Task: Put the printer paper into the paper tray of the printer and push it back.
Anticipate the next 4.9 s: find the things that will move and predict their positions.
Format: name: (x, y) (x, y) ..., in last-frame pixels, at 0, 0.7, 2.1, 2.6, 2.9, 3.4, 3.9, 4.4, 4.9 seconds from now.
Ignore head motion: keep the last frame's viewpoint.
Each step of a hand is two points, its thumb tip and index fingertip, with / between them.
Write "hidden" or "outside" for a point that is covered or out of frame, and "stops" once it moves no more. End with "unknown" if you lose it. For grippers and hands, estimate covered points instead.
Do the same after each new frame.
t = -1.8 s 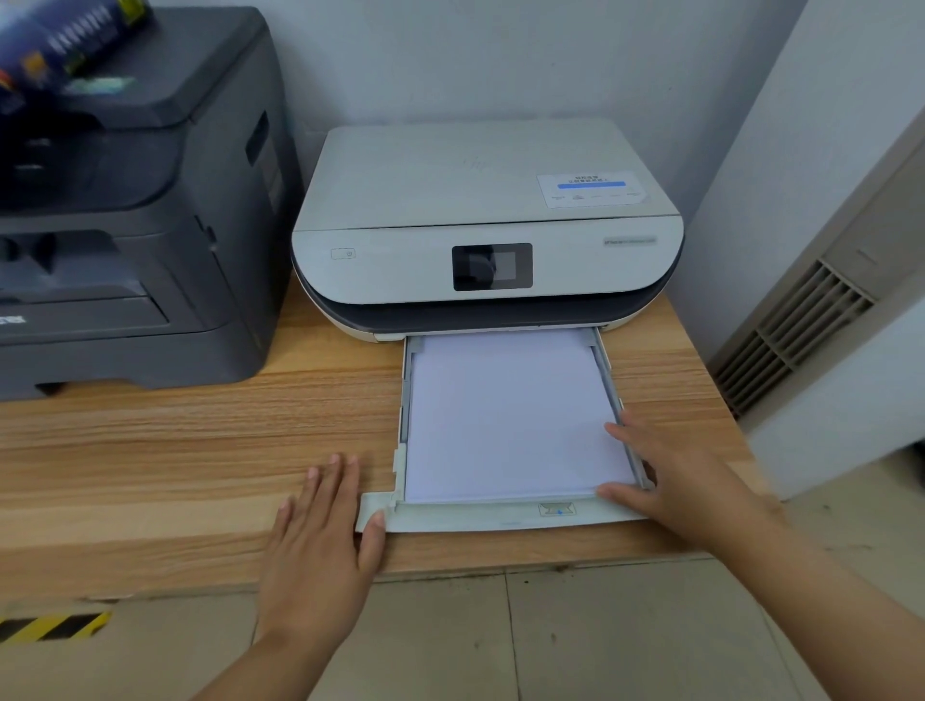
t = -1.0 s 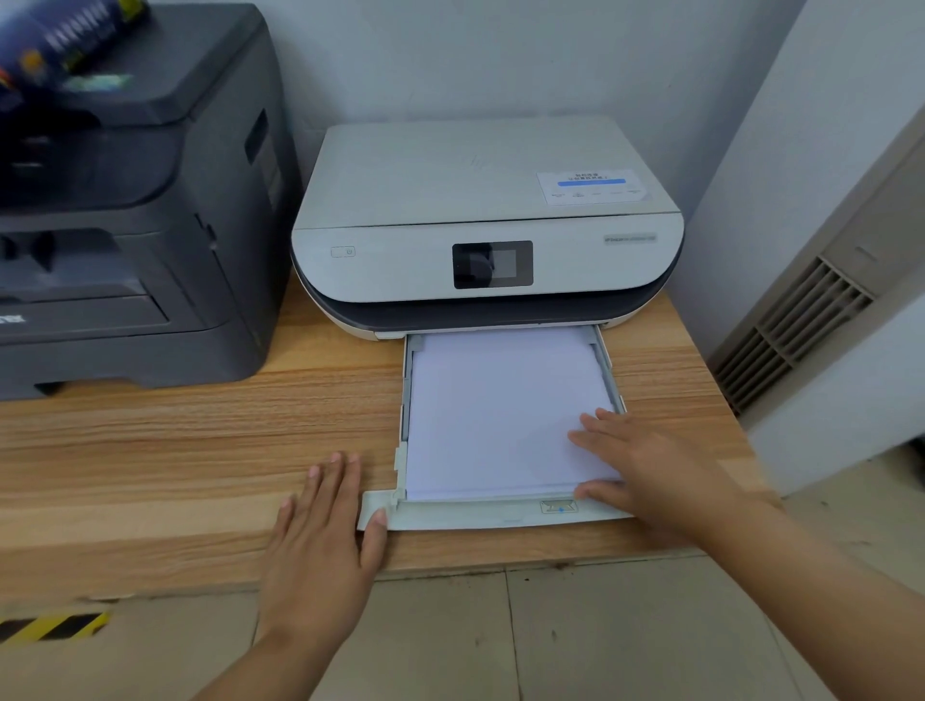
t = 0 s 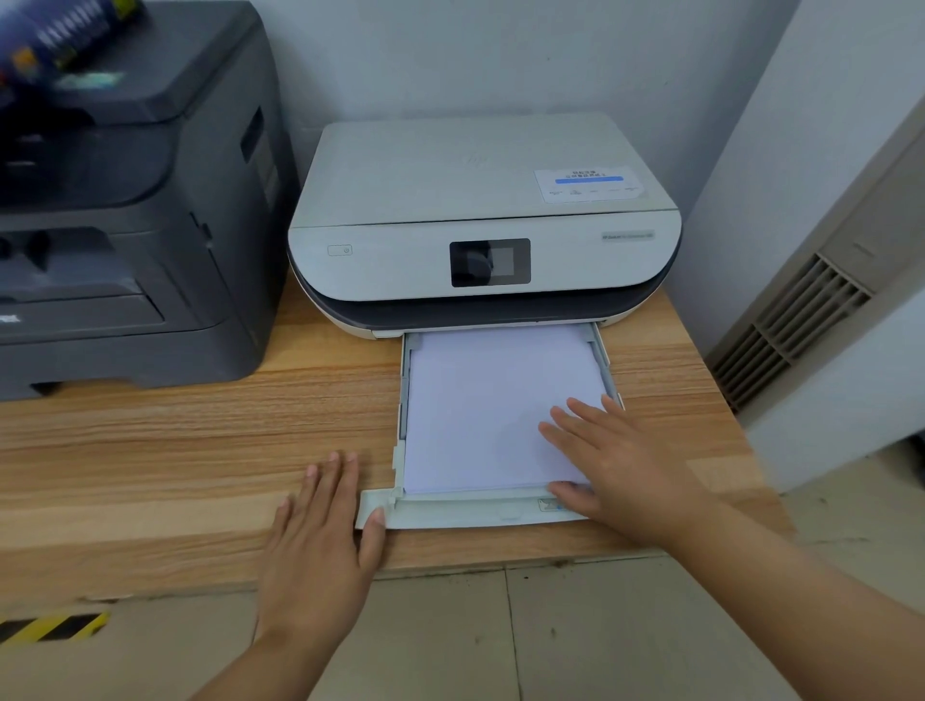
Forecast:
left hand: (372, 509)/(343, 448) (373, 509)/(345, 450) (372, 511)/(343, 447) (372, 509)/(341, 448) (373, 509)/(345, 448) (371, 510)/(338, 447) (381, 503)/(337, 439) (378, 442)/(349, 395) (420, 347)/(368, 335)
right hand: (557, 477)/(553, 431) (582, 469)/(600, 421) (582, 466)/(588, 421) (582, 468)/(587, 419) (581, 471)/(583, 415) (630, 489)/(643, 395) (624, 496)/(649, 393) (617, 493)/(646, 390) (587, 336)/(616, 318)

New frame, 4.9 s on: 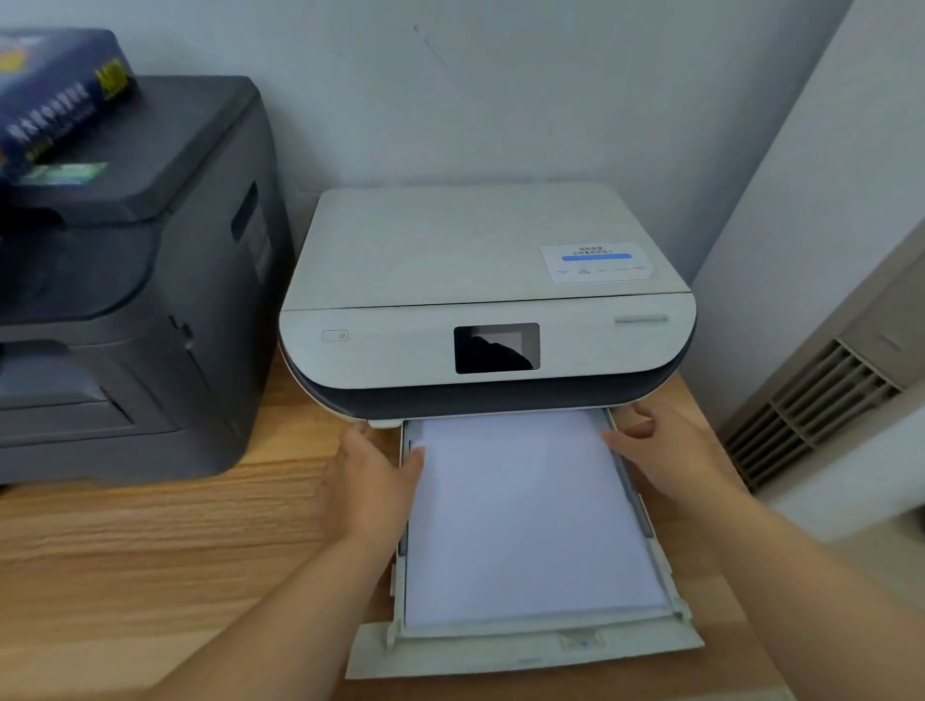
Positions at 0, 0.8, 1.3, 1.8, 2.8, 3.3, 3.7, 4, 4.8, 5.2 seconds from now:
left hand: (421, 439)/(363, 422) (403, 456)/(411, 459) (397, 450)/(409, 438) (412, 459)/(412, 438) (405, 460)/(409, 447) (398, 454)/(417, 442) (396, 480)/(420, 473) (390, 489)/(412, 475) (409, 686)/(413, 555) outside/(396, 549)
right hand: (601, 426)/(630, 402) (624, 432)/(620, 462) (634, 432)/(608, 437) (612, 441)/(607, 434) (617, 438)/(608, 451) (621, 435)/(609, 469) (639, 456)/(615, 484) (648, 460)/(619, 468) (672, 623)/(654, 540) (671, 699)/(664, 530)

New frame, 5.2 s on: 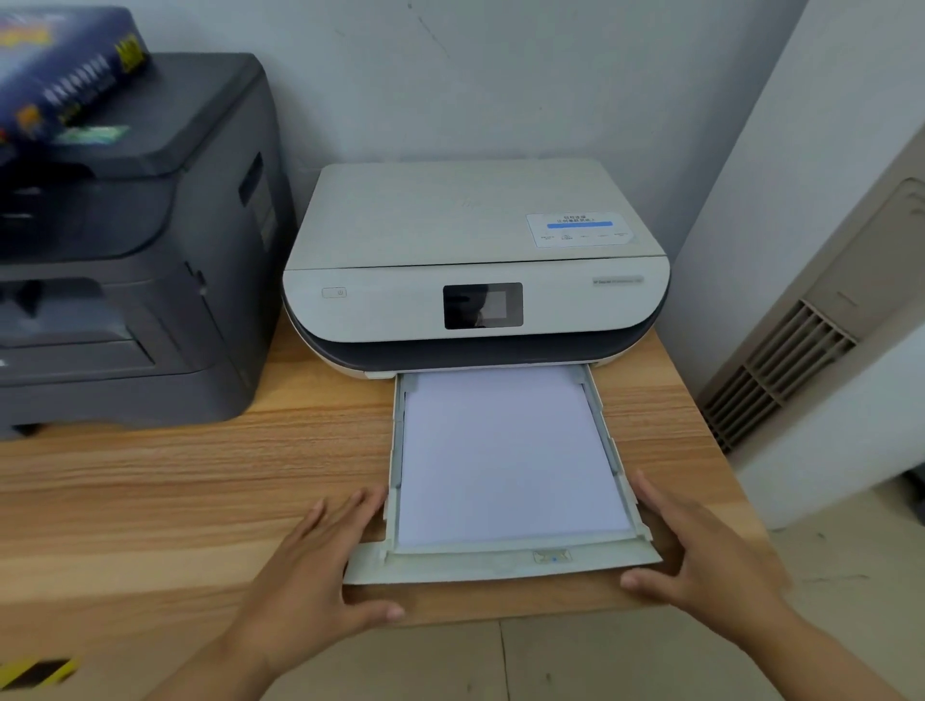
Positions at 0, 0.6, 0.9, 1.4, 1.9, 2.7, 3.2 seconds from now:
stack of white printer paper: (507, 451) (507, 450) (507, 448) (504, 428) (496, 386) (489, 376) hidden
light gray printer paper tray: (510, 559) (514, 542) (514, 540) (511, 506) (500, 439) (489, 381) (486, 370)
left hand: (407, 620)/(387, 476) (410, 551)/(362, 452) (420, 552)/(354, 452) (413, 514)/(317, 414) (417, 435)/(329, 351) (412, 379)/(349, 293) (412, 374)/(365, 283)
right hand: (621, 592)/(629, 464) (613, 530)/(625, 454) (617, 533)/(661, 408) (610, 500)/(663, 378) (586, 432)/(633, 327) (564, 375)/(597, 266) (566, 372)/(589, 276)

